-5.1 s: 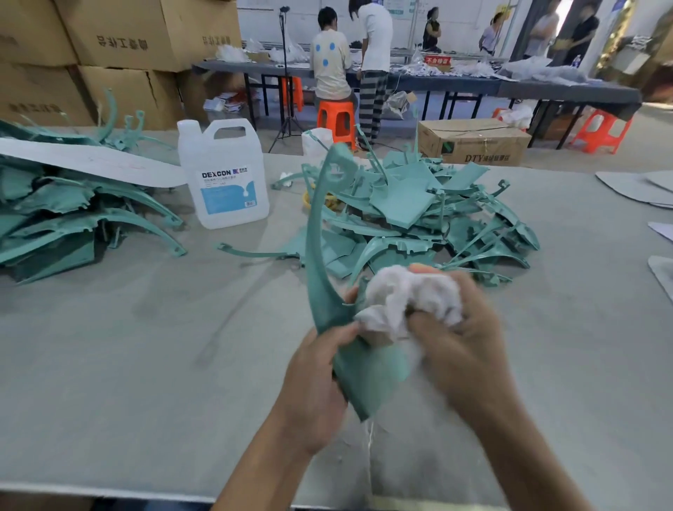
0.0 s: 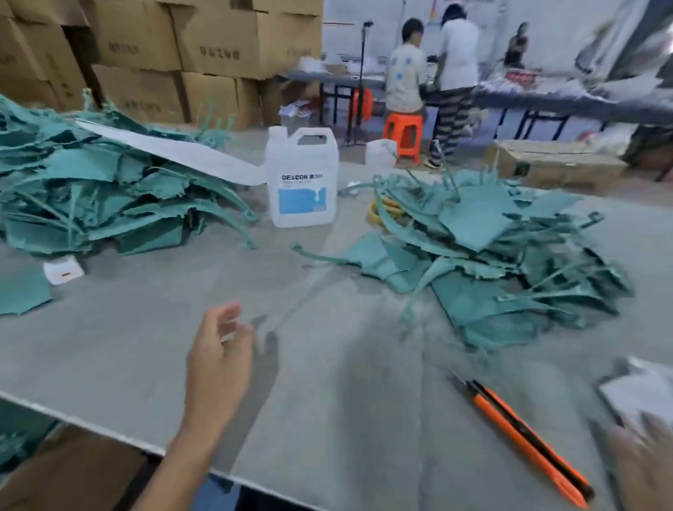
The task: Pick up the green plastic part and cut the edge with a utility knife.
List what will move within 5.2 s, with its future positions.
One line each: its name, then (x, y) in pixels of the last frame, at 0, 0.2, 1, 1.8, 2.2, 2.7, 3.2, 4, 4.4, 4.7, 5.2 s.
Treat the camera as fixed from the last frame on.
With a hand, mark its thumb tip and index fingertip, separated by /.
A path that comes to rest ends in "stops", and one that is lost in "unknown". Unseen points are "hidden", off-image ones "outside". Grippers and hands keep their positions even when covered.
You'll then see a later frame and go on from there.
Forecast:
green plastic part: (463, 269) (463, 269) (441, 246) (368, 312) (370, 354) (386, 367) (386, 335) (382, 332) (384, 332) (383, 331) (386, 339)
orange utility knife: (528, 440) (528, 440) (507, 420) (514, 408) (512, 403) (495, 410) (467, 392) (427, 374) (465, 382) (457, 374) (449, 385)
left hand: (242, 325)/(241, 306) (372, 302)/(374, 284) (383, 274)/(397, 251) (379, 321)/(380, 305) (354, 300)/(342, 313) (384, 335)/(354, 332) (382, 326)/(379, 327) (385, 324)/(366, 342) (381, 322)/(365, 338) (382, 324)/(367, 338) (385, 331)/(383, 334)

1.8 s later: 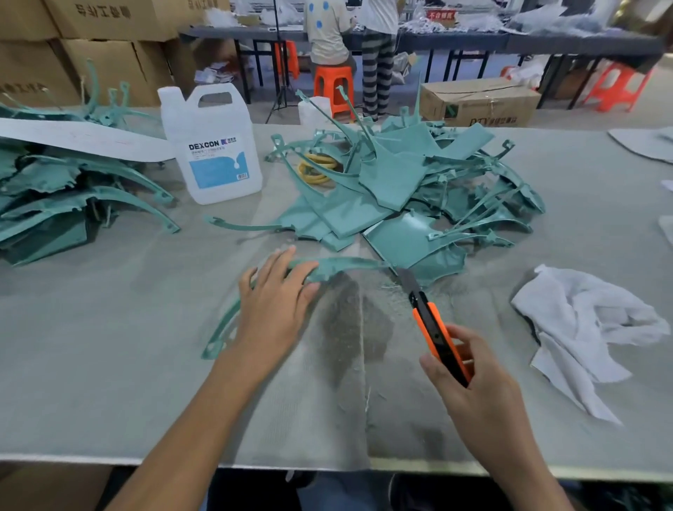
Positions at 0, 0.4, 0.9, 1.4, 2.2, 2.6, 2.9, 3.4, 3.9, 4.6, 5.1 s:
green plastic part: (300, 274) (302, 314) (320, 323) (316, 292) (311, 290) (314, 289) (313, 289) (319, 296) (320, 300) (308, 320) (316, 320)
orange utility knife: (435, 333) (435, 329) (421, 338) (387, 328) (351, 321) (388, 320) (384, 314) (373, 326) (416, 319) (426, 326) (403, 365)
left hand: (313, 281)/(312, 265) (279, 264)/(270, 280) (314, 293)/(285, 296) (311, 285)/(309, 286) (314, 282)/(298, 303) (309, 281)/(297, 300) (311, 283)/(301, 299) (316, 289)/(317, 292) (316, 292)/(319, 295) (314, 347)/(317, 311) (336, 336)/(316, 317)
right hand: (422, 359)/(437, 330) (415, 353)/(437, 331) (414, 358)/(416, 336) (377, 352)/(382, 307) (354, 348)/(350, 299) (388, 334)/(386, 300) (377, 333)/(376, 292) (375, 345)/(371, 298) (413, 338)/(411, 293) (420, 347)/(416, 313) (405, 380)/(398, 349)

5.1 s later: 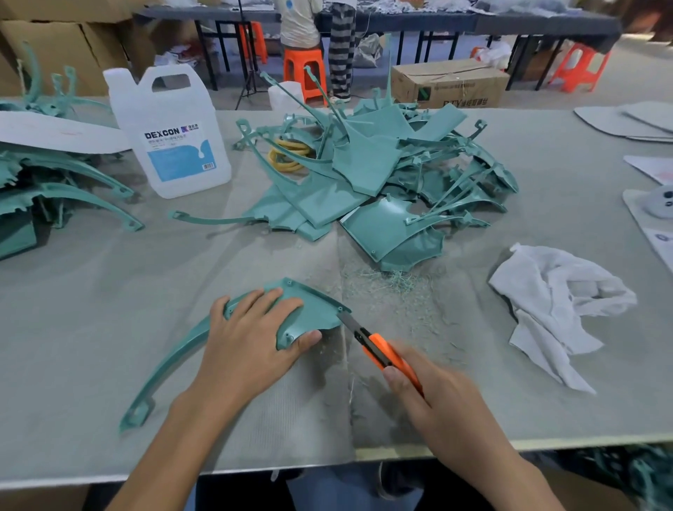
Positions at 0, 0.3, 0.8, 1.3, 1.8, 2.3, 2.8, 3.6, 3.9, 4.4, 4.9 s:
green plastic part: (294, 314) (293, 311) (290, 310) (293, 313) (351, 291) (285, 296) (266, 349) (272, 350) (277, 334) (292, 322) (290, 326)
orange utility knife: (385, 354) (390, 334) (385, 334) (407, 305) (384, 322) (362, 329) (352, 332) (355, 338) (367, 299) (371, 318) (365, 322)
left hand: (315, 329)/(295, 311) (311, 324)/(295, 308) (306, 321)/(294, 300) (315, 315)/(303, 307) (343, 331)/(302, 288) (269, 316)/(283, 295) (271, 372)/(258, 350) (263, 366)/(264, 358) (259, 340)/(259, 343) (320, 347)/(283, 294) (317, 347)/(277, 291)
right hand: (388, 369)/(380, 337) (396, 347)/(385, 318) (389, 350)/(379, 315) (392, 305)/(395, 318) (347, 336)/(358, 321) (339, 339)/(347, 343) (353, 343)/(333, 309) (362, 346)/(330, 311) (372, 317)/(348, 280) (381, 325)/(376, 318) (371, 332)/(372, 320)

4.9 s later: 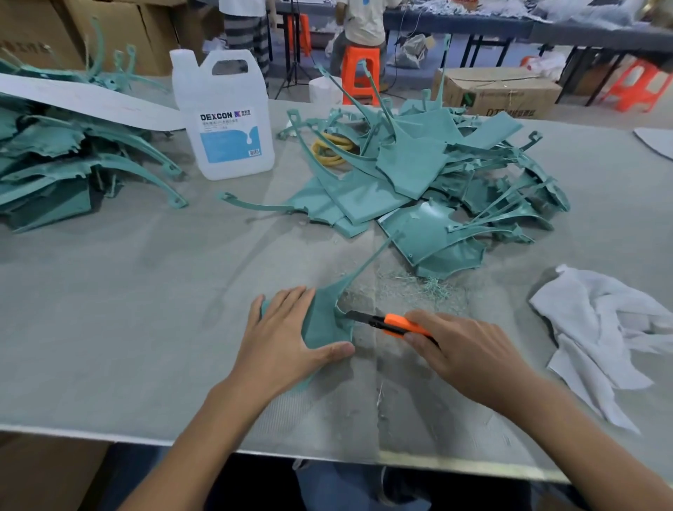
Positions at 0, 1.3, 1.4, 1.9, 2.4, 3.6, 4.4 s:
green plastic part: (323, 319) (322, 316) (321, 317) (321, 318) (321, 319) (325, 317) (334, 347)
orange utility knife: (400, 326) (401, 329) (401, 330) (396, 325) (396, 330) (397, 320) (416, 313)
left hand: (350, 344)/(312, 283) (346, 354)/(306, 284) (344, 355)/(307, 282) (341, 360)/(307, 282) (341, 361)/(306, 282) (344, 353)/(306, 282) (391, 355)/(344, 303)
right hand: (406, 336)/(406, 324) (412, 333)/(406, 325) (411, 334)/(403, 325) (406, 331)/(399, 323) (407, 334)/(398, 327) (399, 329)/(405, 324) (420, 325)/(414, 306)

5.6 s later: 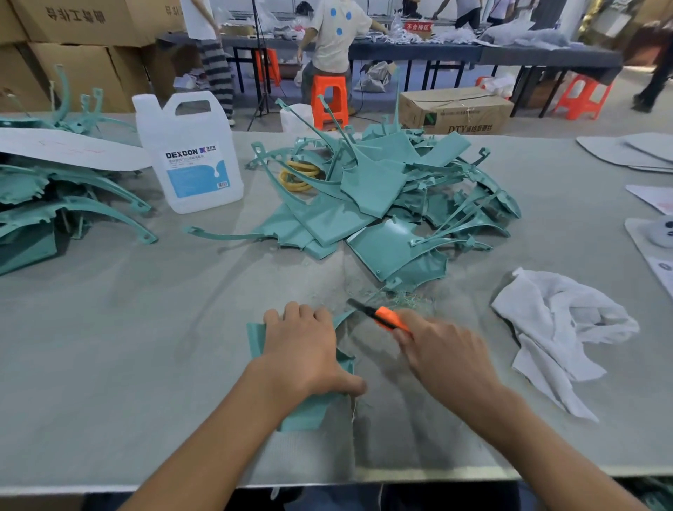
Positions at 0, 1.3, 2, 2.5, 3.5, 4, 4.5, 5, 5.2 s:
green plastic part: (310, 374) (302, 393) (244, 349) (238, 404) (330, 228) (324, 217) (310, 213) (288, 222) (291, 221)
orange utility knife: (389, 318) (411, 297) (427, 291) (416, 317) (346, 352) (352, 346) (336, 361) (343, 366) (339, 361)
left hand: (366, 381)/(320, 326) (370, 370)/(317, 366) (311, 390)/(311, 314) (389, 373)/(369, 352) (305, 305)/(280, 319) (305, 302)/(282, 318) (300, 305)/(281, 321) (290, 309)/(274, 325) (291, 308)/(275, 326)
right hand: (393, 327)/(394, 317) (411, 302)/(412, 293) (400, 293)/(406, 291) (391, 304)/(394, 307) (344, 368)/(344, 320) (353, 361)/(353, 315) (339, 376)/(338, 332) (345, 372)/(346, 332) (338, 376)/(344, 332)

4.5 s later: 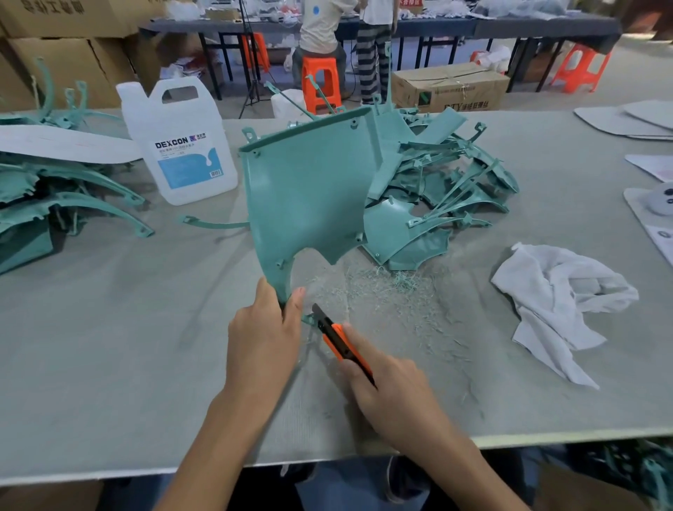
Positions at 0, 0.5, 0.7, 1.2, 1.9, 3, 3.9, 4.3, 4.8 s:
green plastic part: (305, 195) (283, 206) (286, 204) (279, 207) (278, 236) (219, 263) (241, 306) (284, 365) (265, 335)
orange utility knife: (339, 341) (346, 347) (341, 341) (350, 347) (339, 353) (382, 326) (411, 318) (425, 299) (370, 333)
left hand: (299, 288)/(281, 305) (289, 292)/(275, 309) (291, 291)/(276, 310) (290, 294)/(277, 312) (289, 309)/(277, 327) (287, 289)/(289, 306) (276, 345)/(251, 287) (306, 383)/(310, 346) (312, 326)/(303, 320)
right hand: (342, 356)/(339, 313) (348, 351)/(347, 313) (341, 355)/(345, 313) (351, 356)/(352, 319) (341, 362)/(332, 339) (350, 334)/(364, 320) (379, 322)/(382, 311) (403, 297)/(400, 290) (368, 352)/(367, 338)

